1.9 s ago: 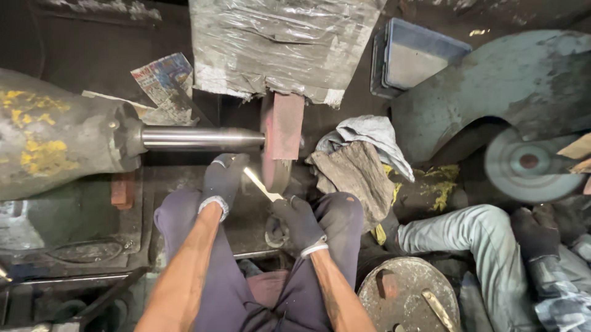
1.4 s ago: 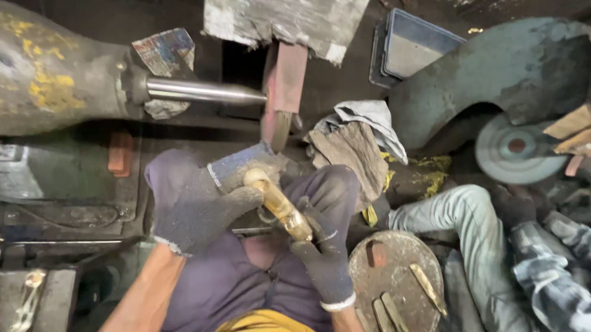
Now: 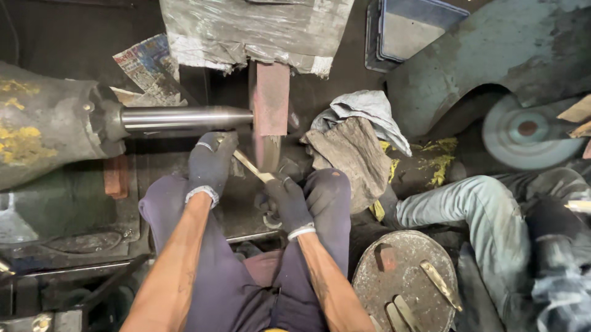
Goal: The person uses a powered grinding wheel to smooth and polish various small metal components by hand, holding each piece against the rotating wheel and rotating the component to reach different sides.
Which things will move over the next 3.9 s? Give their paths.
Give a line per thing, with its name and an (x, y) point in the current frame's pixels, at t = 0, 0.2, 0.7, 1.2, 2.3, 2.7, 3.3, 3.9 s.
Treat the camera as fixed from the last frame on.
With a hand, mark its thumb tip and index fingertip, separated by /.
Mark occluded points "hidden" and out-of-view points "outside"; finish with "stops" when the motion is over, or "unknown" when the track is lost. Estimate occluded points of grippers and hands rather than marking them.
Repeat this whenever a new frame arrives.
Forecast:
brass lever handle: (251, 167) (252, 165) (248, 182) (253, 232) (247, 212) (282, 259) (254, 234) (242, 176)
reddish-brown polishing compound block: (386, 257) (386, 257) (386, 257) (386, 257) (386, 257) (386, 257) (386, 257) (351, 232)
left hand: (235, 138)/(235, 140) (236, 138)/(236, 144) (229, 176)/(229, 153) (225, 250)/(234, 206) (220, 187)/(231, 167) (265, 288)/(281, 236) (212, 228)/(216, 208) (214, 183)/(214, 174)
right hand: (271, 183)/(263, 179) (272, 181)/(265, 183) (269, 203)/(268, 187) (286, 247)/(294, 213) (274, 246)/(276, 221) (281, 282)/(293, 241) (347, 259)/(367, 238) (355, 261)/(357, 225)

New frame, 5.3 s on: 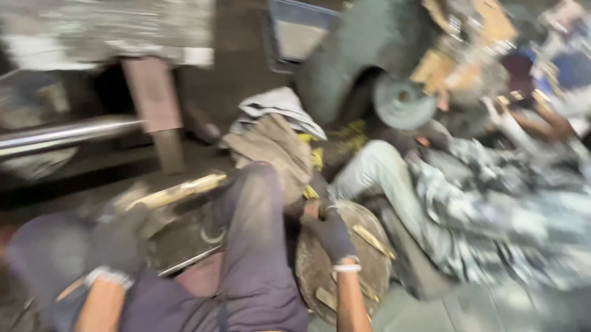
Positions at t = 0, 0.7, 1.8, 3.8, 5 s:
brass lever handle: (177, 193) (199, 209) (181, 187) (206, 194) (195, 182)
reddish-brown polishing compound block: (311, 210) (330, 240) stops
left hand: (150, 218)/(150, 213) (153, 239)/(156, 216) (158, 198)/(150, 183) (165, 202)/(170, 193) (164, 188)/(178, 182)
right hand: (305, 218)/(314, 218) (226, 206)/(218, 183) (210, 174)/(201, 166) (230, 199)/(219, 186) (218, 178)/(218, 164)

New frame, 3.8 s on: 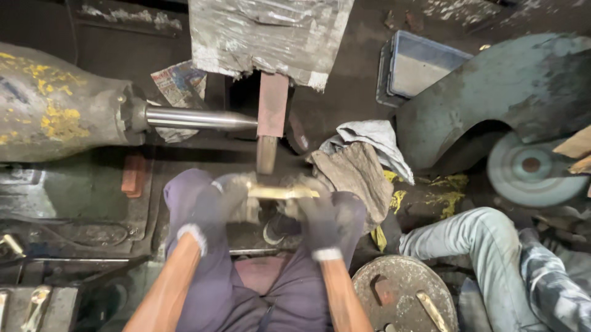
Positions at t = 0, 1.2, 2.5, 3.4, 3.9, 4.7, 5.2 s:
brass lever handle: (282, 192) (276, 177) (279, 175) (264, 265) (313, 268) (256, 181) (251, 179)
reddish-brown polishing compound block: (383, 290) (383, 290) (383, 290) (383, 290) (383, 290) (334, 240) (255, 192)
left hand: (247, 187)/(253, 180) (249, 172)/(261, 171) (255, 161)/(262, 165) (268, 220)/(286, 207) (259, 247)/(283, 240) (218, 187)/(223, 175) (222, 171)/(231, 162)
right hand: (300, 204)/(296, 189) (298, 182)/(302, 168) (296, 167)/(298, 166) (268, 309)/(254, 277) (285, 274)/(297, 249) (342, 257)/(337, 220) (249, 202)/(249, 193)

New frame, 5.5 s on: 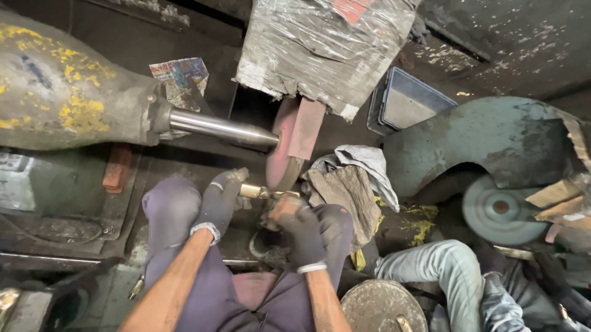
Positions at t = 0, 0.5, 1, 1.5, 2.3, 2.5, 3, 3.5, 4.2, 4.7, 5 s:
brass lever handle: (265, 193) (284, 219) (287, 222) (276, 197) (273, 195) (269, 193) (273, 192) (274, 190) (255, 233) (255, 200) (267, 194)
reddish-brown polishing compound block: (285, 208) (372, 292) stops
left hand: (237, 181)/(245, 173) (246, 198)/(261, 193) (247, 197)/(264, 197) (239, 181)/(250, 182) (238, 177)/(251, 179) (236, 175)/(249, 179) (239, 172)/(247, 179) (241, 170)/(247, 181) (214, 239)/(225, 217) (231, 208)/(236, 189) (246, 197)/(250, 181)
right hand: (281, 216)/(276, 209) (359, 298)/(377, 289) (314, 243)/(321, 218) (304, 210)/(305, 197) (303, 214)/(300, 209) (300, 212)/(297, 209) (303, 211)/(299, 205) (306, 209)/(302, 201) (292, 245)/(301, 222) (281, 204)/(274, 196) (291, 200)/(284, 189)

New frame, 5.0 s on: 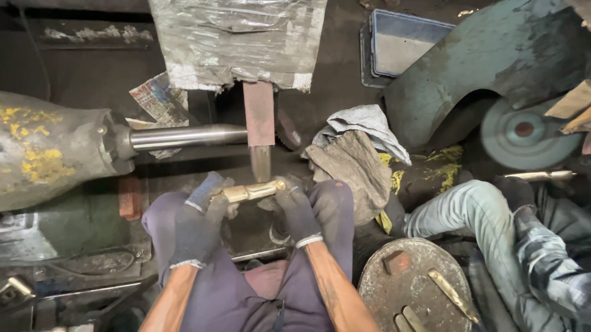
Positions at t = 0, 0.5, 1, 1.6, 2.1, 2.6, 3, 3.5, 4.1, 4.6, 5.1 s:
brass lever handle: (249, 192) (246, 193) (248, 192) (249, 193) (249, 193) (244, 194) (252, 192) (291, 275) (270, 298) (289, 284) (268, 219)
left hand: (222, 200)/(226, 184) (219, 197)/(218, 182) (219, 189)/(216, 178) (224, 190)/(220, 181) (221, 189)/(211, 185) (214, 194)/(206, 196) (223, 188)/(226, 201) (220, 266)/(232, 246) (245, 260)/(266, 247) (248, 260)/(260, 236) (219, 223)/(231, 213)
right hand: (279, 191)/(272, 183) (268, 195)/(264, 199) (272, 189)/(263, 186) (273, 190)/(264, 190) (275, 188)/(265, 189) (270, 189)/(263, 193) (276, 190)/(272, 197) (287, 323)/(275, 296) outside/(268, 307) outside/(304, 284) (294, 223)/(293, 210)

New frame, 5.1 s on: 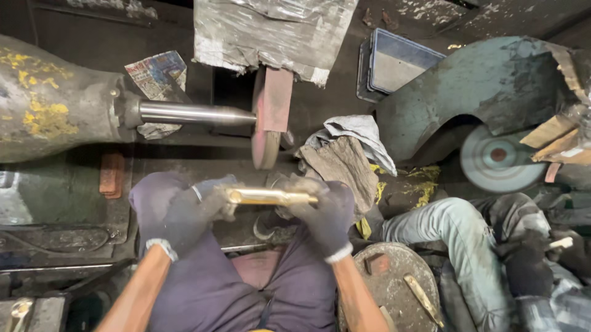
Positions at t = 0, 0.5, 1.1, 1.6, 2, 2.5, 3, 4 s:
brass lever handle: (271, 197) (266, 173) (257, 171) (255, 171) (274, 173) (272, 170) (258, 168) (270, 170)
left hand: (221, 194)/(234, 187) (226, 169)/(235, 175) (224, 164)/(234, 165) (220, 164)/(229, 163) (243, 162)/(250, 168) (239, 161)/(242, 165) (223, 163)/(227, 169) (238, 161)/(235, 161)
right hand: (295, 206)/(297, 193) (289, 178)/(286, 173) (290, 180)/(283, 170) (287, 171)/(284, 164) (305, 165)/(300, 164) (304, 163)/(299, 162) (282, 180)/(281, 162) (299, 158)/(295, 160)

